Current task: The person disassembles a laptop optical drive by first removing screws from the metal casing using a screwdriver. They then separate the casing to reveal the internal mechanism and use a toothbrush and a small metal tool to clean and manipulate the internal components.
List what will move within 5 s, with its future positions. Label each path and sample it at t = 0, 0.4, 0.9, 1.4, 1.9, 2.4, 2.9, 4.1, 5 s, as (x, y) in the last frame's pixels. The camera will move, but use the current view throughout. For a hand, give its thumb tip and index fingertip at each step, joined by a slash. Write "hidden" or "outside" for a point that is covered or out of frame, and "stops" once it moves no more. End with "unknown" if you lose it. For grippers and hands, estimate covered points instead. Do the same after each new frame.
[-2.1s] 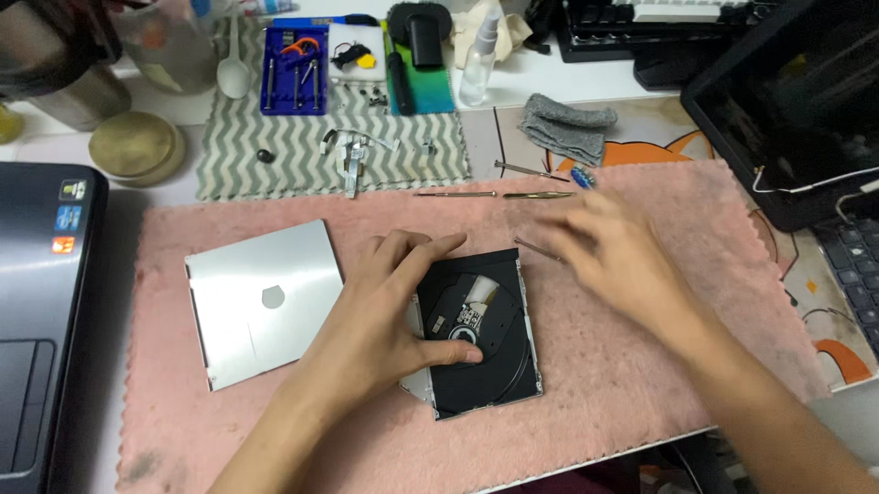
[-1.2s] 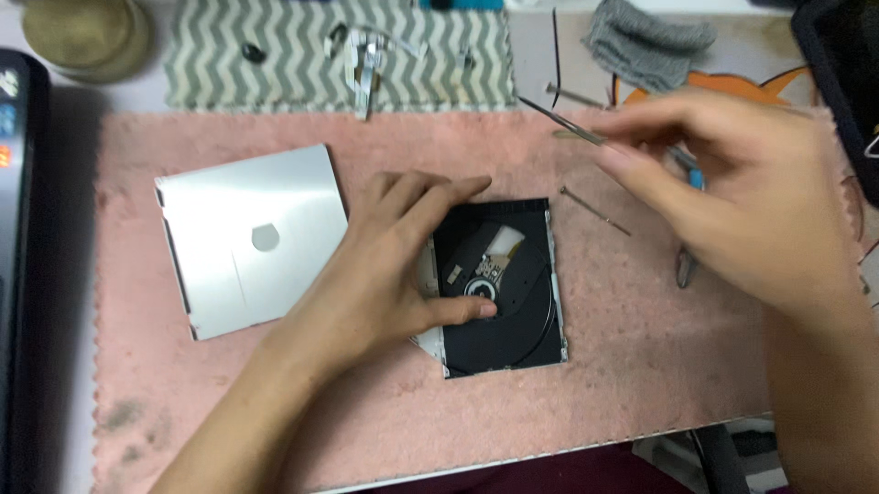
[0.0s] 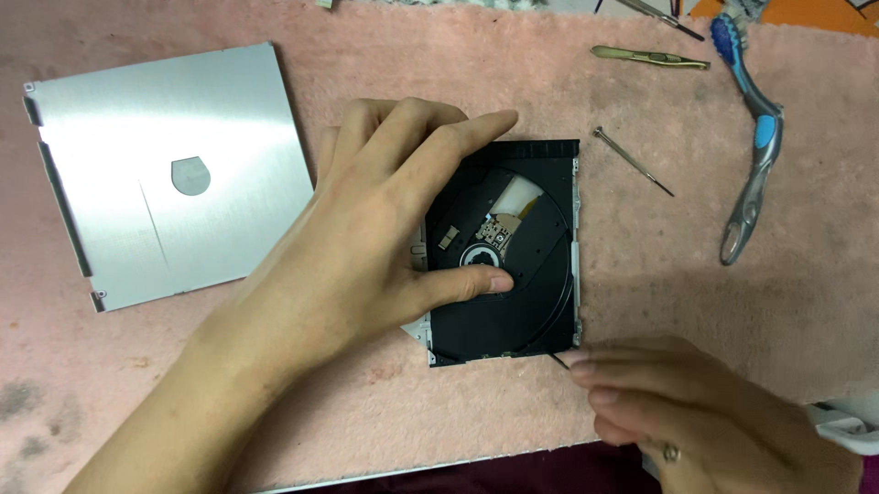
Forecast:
black laptop optical drive: (496, 252) (497, 250) (501, 256) (504, 253) (503, 259) (494, 260) (478, 256) (479, 254) (486, 246)
long silver precision screwdriver: (574, 373) (566, 378) (565, 382) (570, 408) (583, 397) (669, 387) (563, 406) (469, 396) (669, 234)
left hand: (518, 295)/(512, 125) (522, 288)/(514, 115) (527, 295)/(522, 122) (528, 296)/(524, 127) (514, 243)/(525, 124) (437, 144)/(458, 163) (484, 204)/(395, 195) (420, 322)/(452, 160) (415, 298)/(451, 122)
right hand: (637, 479)/(585, 396) (576, 476)/(571, 422) (566, 443)/(579, 437) (558, 454)/(562, 436) (583, 435)/(565, 383) (665, 382)/(666, 377) (572, 421)/(550, 394) (481, 442)/(473, 442) (652, 237)/(681, 223)

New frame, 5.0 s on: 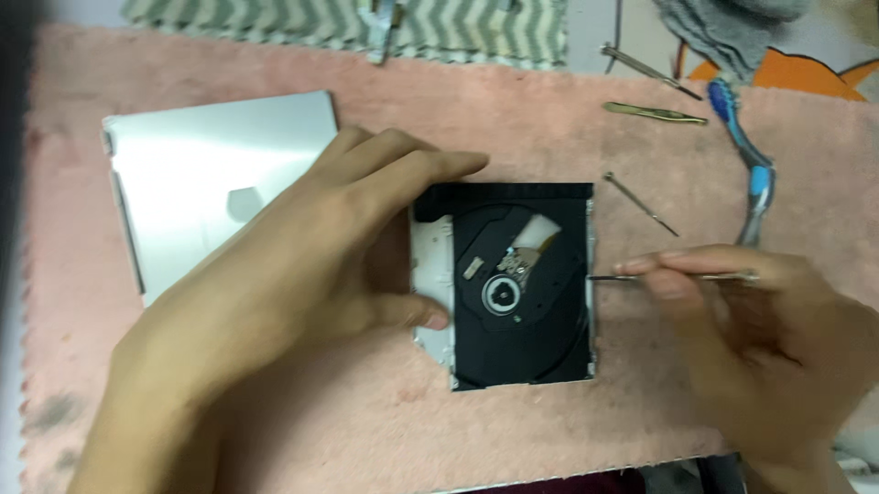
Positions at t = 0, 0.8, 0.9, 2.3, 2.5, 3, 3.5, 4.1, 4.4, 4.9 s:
black laptop optical drive: (508, 283) (524, 278) (524, 278) (524, 279) (538, 282) (527, 317) (488, 336) (505, 342) stops
long silver precision screwdriver: (673, 277) (675, 281) (673, 278) (718, 260) (729, 248) (664, 263) (580, 316) (610, 370) (616, 365) (635, 326)
left hand: (441, 328)/(481, 173) (455, 330)/(481, 169) (454, 330)/(482, 171) (455, 327)/(493, 176) (472, 317)/(504, 167) (556, 358)/(566, 175) (566, 368)/(533, 229) (608, 440)/(579, 283) (614, 431)/(580, 283) (592, 342)/(584, 234)
right hand: (657, 278)/(682, 267) (656, 285)/(677, 281) (658, 281)/(674, 279) (700, 266)/(701, 264) (719, 242)/(675, 221) (583, 304)/(573, 238) (552, 331)/(531, 303) (569, 361)/(544, 332) (585, 350)/(547, 331) (601, 331)/(559, 305)

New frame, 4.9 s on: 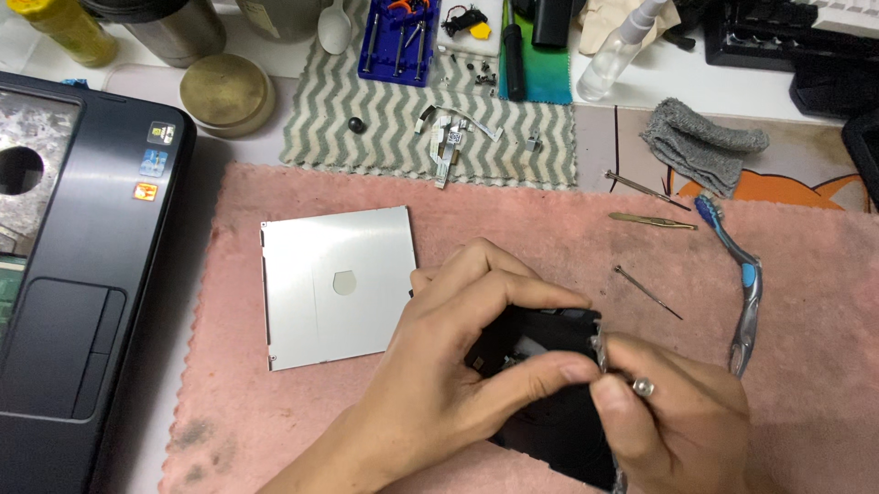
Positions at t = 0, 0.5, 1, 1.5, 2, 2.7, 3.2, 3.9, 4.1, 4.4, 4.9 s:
black laptop optical drive: (541, 392) (541, 375) (540, 370) (541, 373) (549, 366) (551, 365) (582, 332) (606, 360) stops
long silver precision screwdriver: (637, 387) (630, 329) (614, 330) (598, 326) (607, 316) (613, 323) (675, 263) (693, 267) (687, 267) (677, 266) (668, 270)
left hand: (590, 380)/(585, 314) (551, 329)/(548, 277) (550, 325)/(545, 284) (544, 324)/(550, 297) (546, 320)/(549, 289) (552, 322)/(555, 296) (486, 250)/(486, 318) (546, 325)/(554, 330) (544, 321)/(545, 336) (538, 316)/(531, 336) (532, 314)/(546, 323)
right hand: (610, 388)/(580, 370) (605, 337)/(626, 387) (579, 344)/(561, 370) (582, 336)/(600, 386) (593, 330)/(575, 367) (592, 341)/(552, 347) (654, 277)/(616, 268) (668, 262)/(639, 272) (658, 259)/(596, 283) (652, 262)/(596, 266) (646, 259)/(599, 253)

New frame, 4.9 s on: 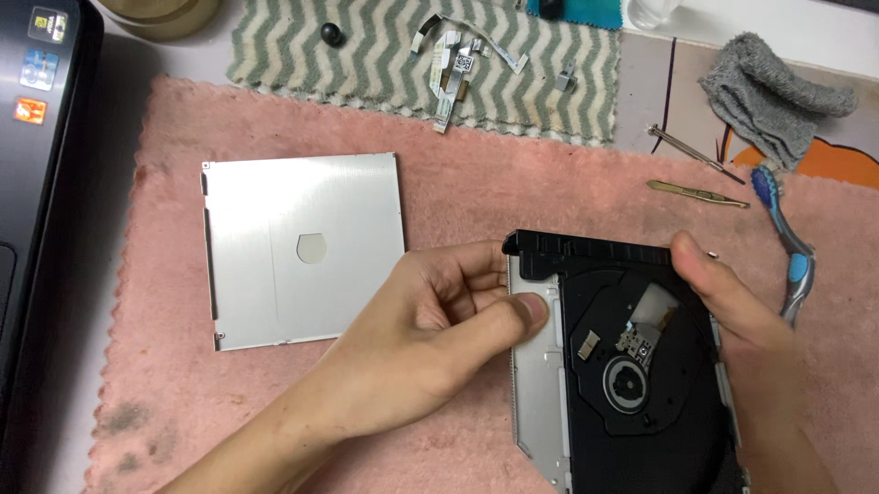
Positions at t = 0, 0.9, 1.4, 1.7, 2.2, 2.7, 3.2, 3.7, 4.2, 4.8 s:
black laptop optical drive: (622, 364) (623, 380) (616, 371) (575, 364) (553, 346) (541, 233) (639, 296) (644, 304) (649, 284) (650, 338)
long silver precision screwdriver: (713, 255) (755, 271) (762, 272) (714, 278) (696, 312) (705, 267) (747, 264) (800, 260) (868, 255) outside
left hand: (547, 308)/(563, 320) (572, 346)/(530, 359) (568, 330)/(488, 350) (544, 268)/(524, 338) (502, 248)/(507, 303) (425, 189)/(481, 160) (533, 267)/(559, 262) (549, 287)/(578, 276) (525, 260)/(566, 263) (544, 278)/(581, 289)
right hand: (689, 240)/(627, 225) (729, 257)/(674, 286) (725, 255)/(670, 311) (667, 268)/(632, 305) (673, 311)/(679, 384) (804, 286)/(610, 252) (822, 218)/(720, 217) (826, 226)/(745, 169) outside/(752, 180) outside/(777, 198)

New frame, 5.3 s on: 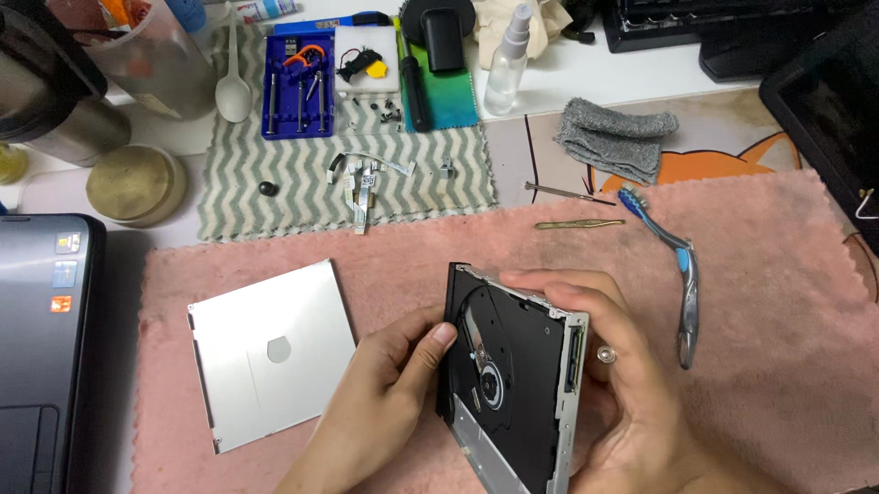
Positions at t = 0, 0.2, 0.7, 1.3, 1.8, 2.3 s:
black laptop optical drive: (511, 380) (511, 380) (510, 378) (532, 357) (547, 364) (546, 352)
long silver precision screwdriver: (604, 355) (603, 357) (598, 345) (635, 293) (648, 285) (657, 279)
right hand: outside/(548, 299) (517, 488)/(546, 302) (499, 488)/(539, 292) (589, 472)/(582, 252) (642, 281)/(626, 249) (610, 314)/(620, 233)

